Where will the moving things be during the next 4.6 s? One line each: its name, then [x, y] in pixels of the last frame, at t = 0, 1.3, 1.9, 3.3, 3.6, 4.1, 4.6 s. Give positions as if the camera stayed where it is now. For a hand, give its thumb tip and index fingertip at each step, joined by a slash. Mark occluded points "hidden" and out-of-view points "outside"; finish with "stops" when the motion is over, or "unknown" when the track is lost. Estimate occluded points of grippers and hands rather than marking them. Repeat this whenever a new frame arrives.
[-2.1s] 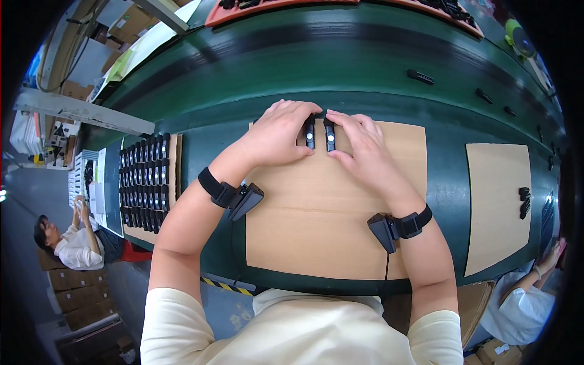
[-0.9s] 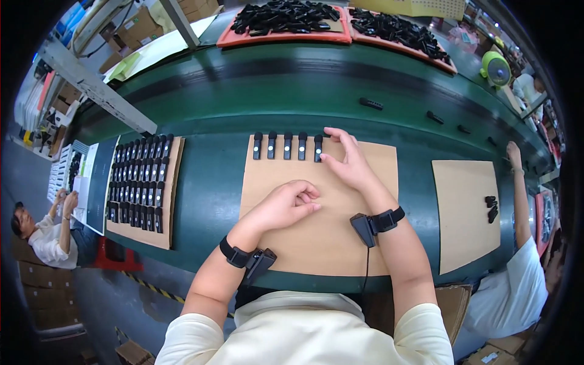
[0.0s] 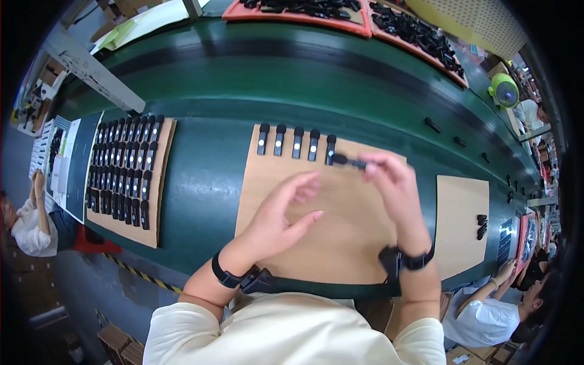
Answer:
black clip-on microphone: [350, 162] [323, 229] [333, 225] [348, 156] stops
black clip-on microphone: [433, 125] [433, 125] [433, 125] [433, 125] [363, 102] [328, 198] [315, 221]
left hand: [320, 214]/[319, 184] [323, 236]/[328, 219] [327, 232]/[328, 213] [310, 218]/[306, 208] [310, 218]/[306, 209] [313, 217]/[311, 190] [314, 231]/[317, 212]
right hand: [363, 170]/[361, 156] [333, 236]/[340, 221] [338, 230]/[343, 219] [362, 146]/[361, 134] [372, 105]/[374, 93] [349, 206]/[348, 189] [329, 233]/[337, 214]

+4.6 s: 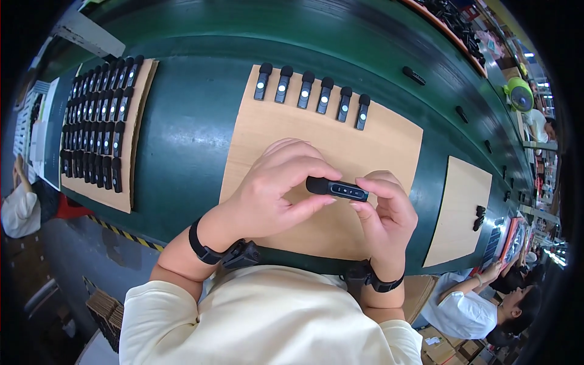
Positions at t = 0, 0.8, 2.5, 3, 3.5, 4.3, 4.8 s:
black clip-on microphone: [337, 189] [331, 193] [377, 116] stops
black clip-on microphone: [414, 76] [414, 76] [414, 76] [414, 76] [414, 76] [333, 14] [421, 96]
black clip-on microphone: [462, 114] [462, 114] [462, 114] [425, 80] [460, 200] [456, 185] [486, 198]
right hand: [345, 204]/[358, 182] [342, 205]/[351, 190] [395, 122]/[396, 111] [422, 87]/[426, 80] [370, 182]/[370, 167] [359, 182]/[358, 171] [377, 190]/[380, 174]

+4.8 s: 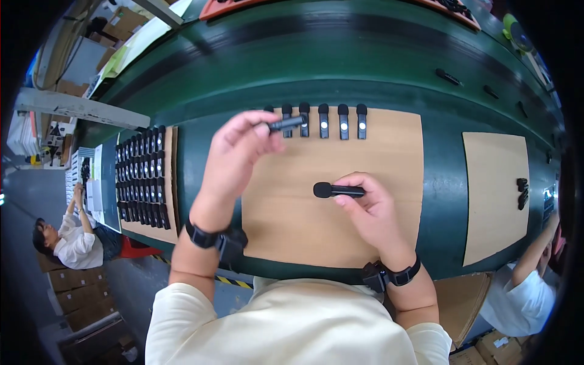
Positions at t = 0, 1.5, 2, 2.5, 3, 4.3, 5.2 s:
black clip-on microphone: [281, 125] [291, 203] [291, 205] [297, 203] [313, 209] [309, 201] [377, 134]
black clip-on microphone: [339, 191] [335, 200] [336, 202] [333, 196] [322, 207] [341, 205] [400, 137]
left hand: [268, 130]/[273, 117] [288, 211]/[288, 195] [289, 212]/[287, 197] [292, 208]/[293, 193] [305, 214]/[308, 201] [302, 220]/[306, 198] [374, 144]/[385, 109]
right hand: [334, 200]/[334, 185] [331, 210]/[334, 193] [332, 210]/[333, 196] [340, 209]/[339, 191] [325, 216]/[319, 198] [349, 224]/[339, 198] [406, 157]/[399, 122]

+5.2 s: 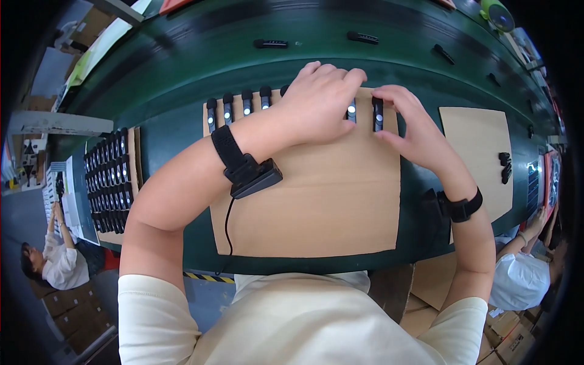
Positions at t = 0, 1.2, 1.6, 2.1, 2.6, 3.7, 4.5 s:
black clip-on microphone: [350, 110] [343, 99] stops
black clip-on microphone: [378, 113] [361, 98] stops
black clip-on microphone: [271, 44] [219, 49] [212, 51] [195, 155] [240, 252] [237, 251] [248, 242]
black clip-on microphone: [363, 37] [317, 30] [313, 25] [320, 197] [292, 264] [278, 269] [243, 257]
left hand: [348, 122]/[360, 81] [231, 54]/[230, 31] [208, 55]/[208, 45] [202, 164]/[199, 141] [249, 252]/[242, 232] [250, 251]/[246, 234] [252, 243]/[253, 231]
right hand: [385, 134]/[376, 95] [332, 40]/[321, 24] [329, 34]/[324, 25] [333, 207]/[336, 183] [305, 253]/[309, 236] [306, 253]/[305, 236] [275, 243]/[267, 229]

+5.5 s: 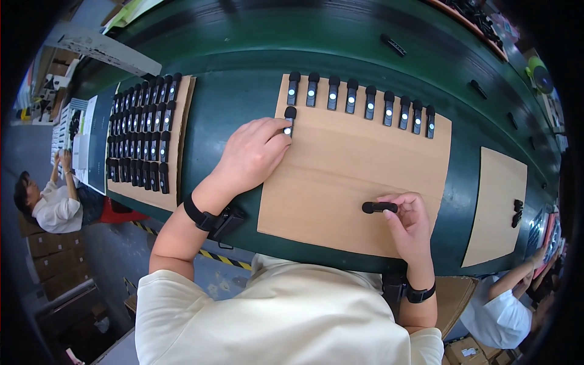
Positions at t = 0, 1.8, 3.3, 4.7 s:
black clip-on microphone: [380, 207] [446, 122] [445, 127] [445, 127]
black clip-on microphone: [393, 45] [393, 45] [295, 39] [358, 180]
black clip-on microphone: [478, 89] [478, 89] [429, 174] [405, 187]
left hand: [283, 147]/[284, 142] [326, 220]/[344, 190] [285, 46]/[286, 36] [348, 195]/[354, 172]
right hand: [386, 213]/[394, 203] [456, 139]/[458, 134] [415, 184]/[423, 164] [390, 198]/[399, 182]

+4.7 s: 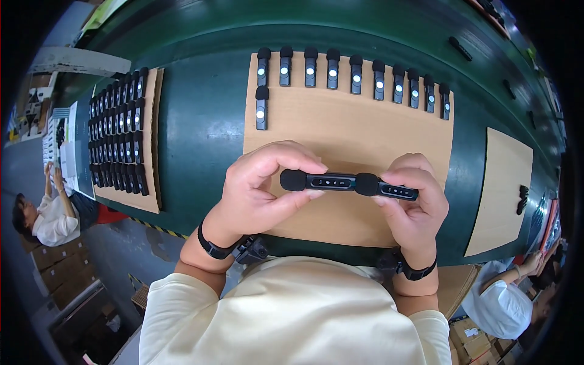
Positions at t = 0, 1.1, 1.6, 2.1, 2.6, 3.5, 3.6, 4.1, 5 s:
black clip-on microphone: [318, 181] [339, 187] [305, 171] [276, 114] [276, 106] stops
black clip-on microphone: [386, 188] [355, 189] [335, 185] [296, 120] [298, 114] [303, 108] stops
left hand: [315, 193]/[318, 167] [331, 194]/[337, 177] [287, 180]/[292, 166] [255, 155]/[256, 143] [255, 146]/[257, 132] [275, 243]/[301, 201] [275, 243]/[302, 200] [279, 240]/[309, 200] [256, 16]/outside
right hand: [371, 196]/[382, 176] [352, 198]/[358, 180] [333, 192]/[337, 175] [300, 144]/[289, 131] [294, 142]/[284, 128] [386, 152]/[383, 127] [401, 156]/[400, 132] [452, 155]/[458, 137] [444, 32]/[444, 21]

